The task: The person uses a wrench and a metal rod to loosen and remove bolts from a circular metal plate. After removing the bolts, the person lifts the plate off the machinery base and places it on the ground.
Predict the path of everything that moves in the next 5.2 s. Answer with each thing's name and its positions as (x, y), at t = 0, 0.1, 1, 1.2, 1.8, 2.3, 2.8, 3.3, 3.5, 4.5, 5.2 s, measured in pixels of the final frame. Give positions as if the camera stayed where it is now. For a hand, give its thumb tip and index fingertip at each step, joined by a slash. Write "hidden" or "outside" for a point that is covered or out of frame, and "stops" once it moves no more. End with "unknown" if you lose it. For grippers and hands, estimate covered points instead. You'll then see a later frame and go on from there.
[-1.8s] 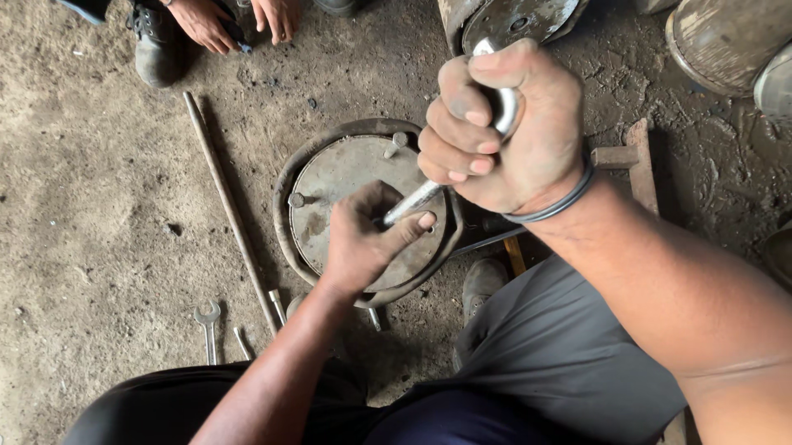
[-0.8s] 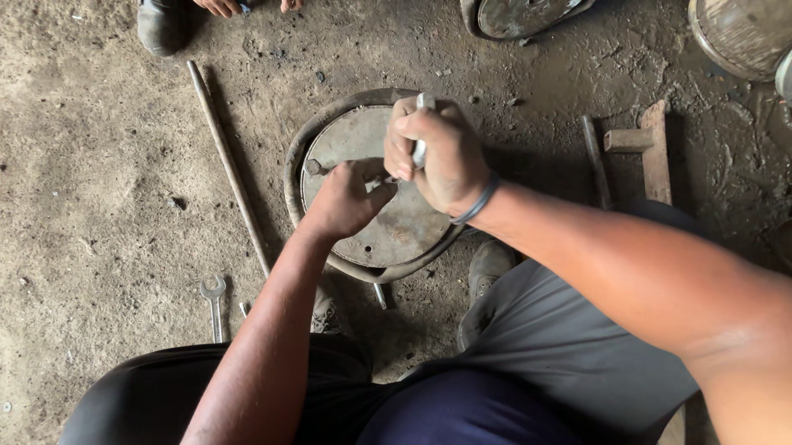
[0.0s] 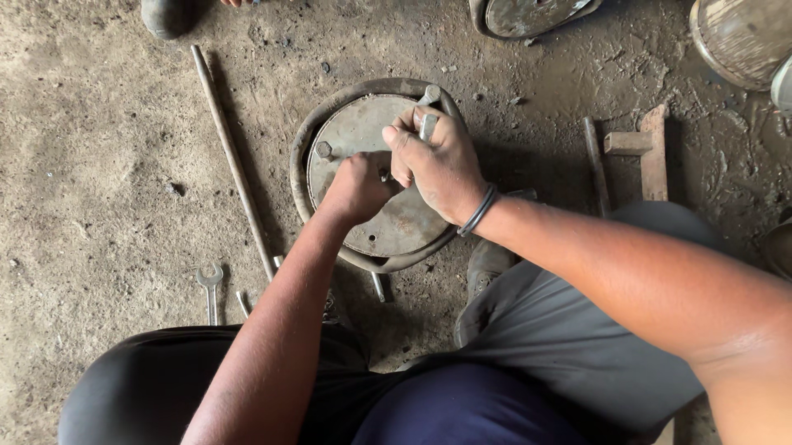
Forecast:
L-shaped socket wrench: (421, 138) (421, 138) (409, 184) (412, 189) (413, 203) (399, 195) (401, 198) (380, 190) (388, 189) (398, 164) (388, 174)
shiny metal extension rod with socket end: (278, 262) (278, 262) (278, 262) (278, 262) (278, 262) hidden hidden hidden hidden (307, 42) (399, 15)
left hand: (406, 184)/(397, 172) (405, 184)/(396, 173) (414, 190)/(407, 179) (420, 196)/(407, 182) (425, 203)/(400, 179) (363, 233)/(342, 209) (273, 299)/(276, 297) (330, 301)/(330, 302) (321, 308)/(320, 310) (359, 107)/(357, 102) (376, 113)/(400, 107)
right hand: (389, 131)/(395, 143) (387, 131)/(395, 145) (374, 130)/(381, 183) (369, 140)/(383, 193) (365, 161)/(385, 209) (379, 145)/(377, 179) (395, 142)/(394, 148) (378, 143)/(378, 156) (382, 144)/(385, 159) (382, 174)/(393, 170) (389, 185)/(393, 184)

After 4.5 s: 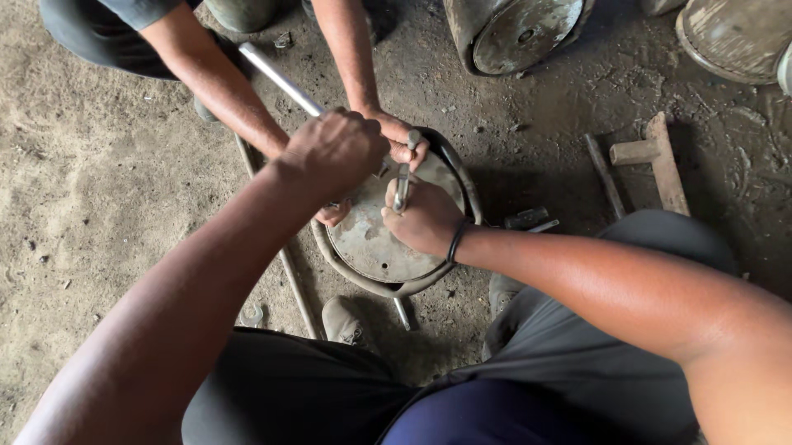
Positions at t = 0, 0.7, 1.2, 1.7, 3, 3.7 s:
L-shaped socket wrench: (400, 200) (391, 211) (390, 218) (389, 224) stops
shiny metal extension rod with socket end: (309, 105) (384, 75) (421, 86) (432, 94) (439, 74) (434, 76)
left hand: (360, 153)/(358, 149) (375, 158)/(395, 151) (383, 171)/(395, 165) (393, 180)/(399, 180) (422, 112)/(411, 116) (425, 124)/(413, 121)
right hand: (386, 210)/(395, 206) (392, 220)/(397, 219) (394, 224)/(394, 226) (392, 226)/(394, 230) stops

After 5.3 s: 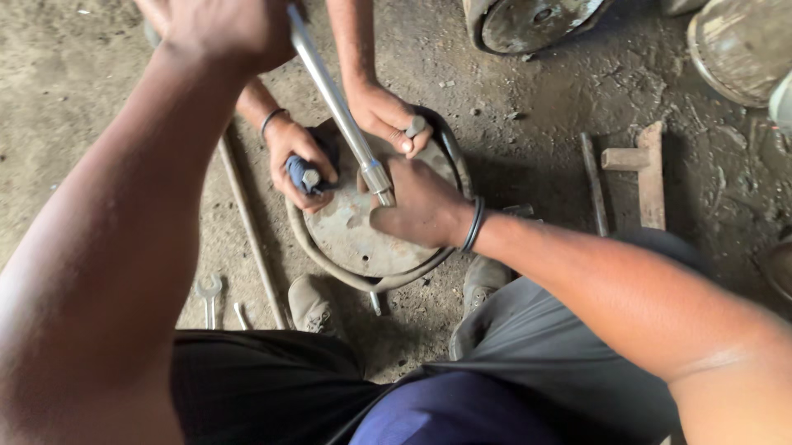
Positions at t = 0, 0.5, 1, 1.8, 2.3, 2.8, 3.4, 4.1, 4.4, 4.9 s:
L-shaped socket wrench: (386, 200) (385, 216) (391, 204) (383, 188) (394, 175) (392, 190) (391, 210) (391, 179) stops
shiny metal extension rod with socket end: hidden (247, 267) (371, 338) (274, 121) (344, 67) (352, 196) (363, 352) (248, 114) (325, 54) (322, 56)
right hand: (380, 213)/(373, 193) (378, 195)/(383, 193) (371, 178)/(376, 182) (354, 190)/(363, 193) (358, 180)/(365, 194) (364, 190)/(378, 194) (366, 197)/(361, 192) (363, 182)/(371, 185) stops

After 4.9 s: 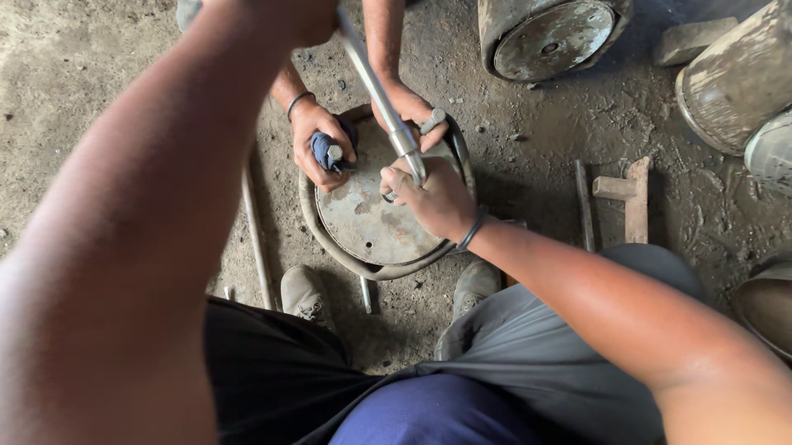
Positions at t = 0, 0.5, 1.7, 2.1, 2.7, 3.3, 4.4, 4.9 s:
L-shaped socket wrench: (416, 173) (406, 185) (417, 168) (424, 163) (404, 174) (412, 198) (419, 168) (404, 174)
shiny metal extension rod with socket end: (359, 59) (285, 122) (288, 112) (381, 52) (310, 76) (354, 327) hidden hidden
left hand: (311, 27)/(308, 9) (237, 94)/(220, 105) (232, 93)/(230, 107) (280, 34)/(282, 26) (265, 57)/(255, 37) (347, 394)/(321, 388) unknown
right hand: (386, 170)/(386, 184) (386, 183)/(398, 182) (391, 172)/(394, 177) (397, 159)/(392, 177) (377, 182)/(388, 191) (393, 193)/(385, 192) (388, 164)/(384, 179) (372, 178)/(376, 196)

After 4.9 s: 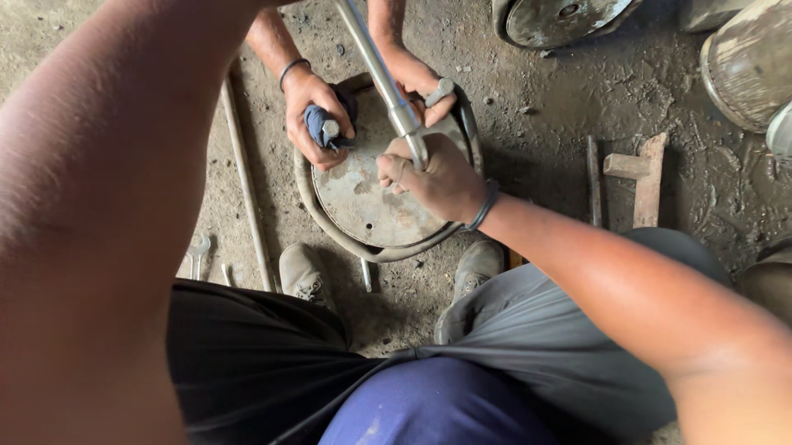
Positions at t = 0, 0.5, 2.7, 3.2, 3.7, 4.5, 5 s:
shiny metal extension rod with socket end: hidden (257, 122) hidden (364, 311) (259, 210) hidden hidden
right hand: (383, 161)/(386, 180) (392, 173)/(392, 164) (383, 162)/(389, 163) (392, 163)/(386, 164) (379, 153)/(391, 164) (376, 148)/(379, 168) (378, 152)/(387, 170)

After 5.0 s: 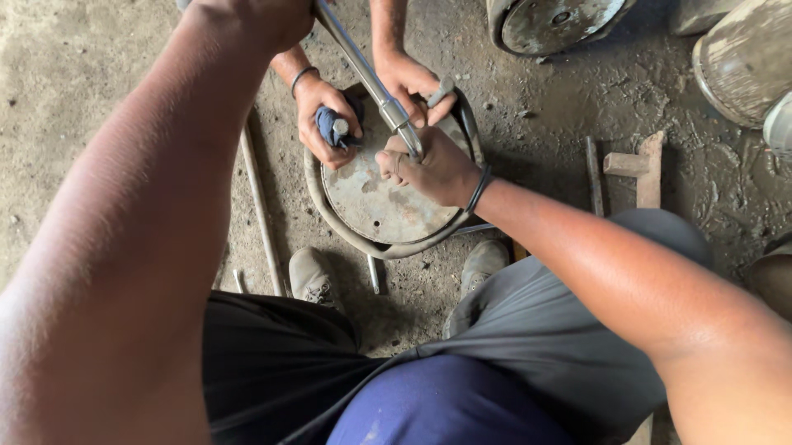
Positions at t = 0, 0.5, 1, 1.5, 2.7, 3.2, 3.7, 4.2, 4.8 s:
L-shaped socket wrench: (412, 148) (422, 147) (413, 166) (423, 167) (415, 149) (420, 144) (426, 152) (422, 145) (409, 176)
shiny metal extension rod with socket end: hidden (346, 42) (297, 259) (369, 289) hidden (361, 39) (412, 29) (393, 6) (269, 191)
right hand: (381, 156)/(390, 173) (391, 156)/(387, 167) (394, 160)/(387, 162) (386, 169)/(390, 174) (377, 149)/(383, 183) (389, 147)/(390, 169) (391, 150)/(394, 178) (389, 150)/(392, 173) (397, 172)/(402, 174)

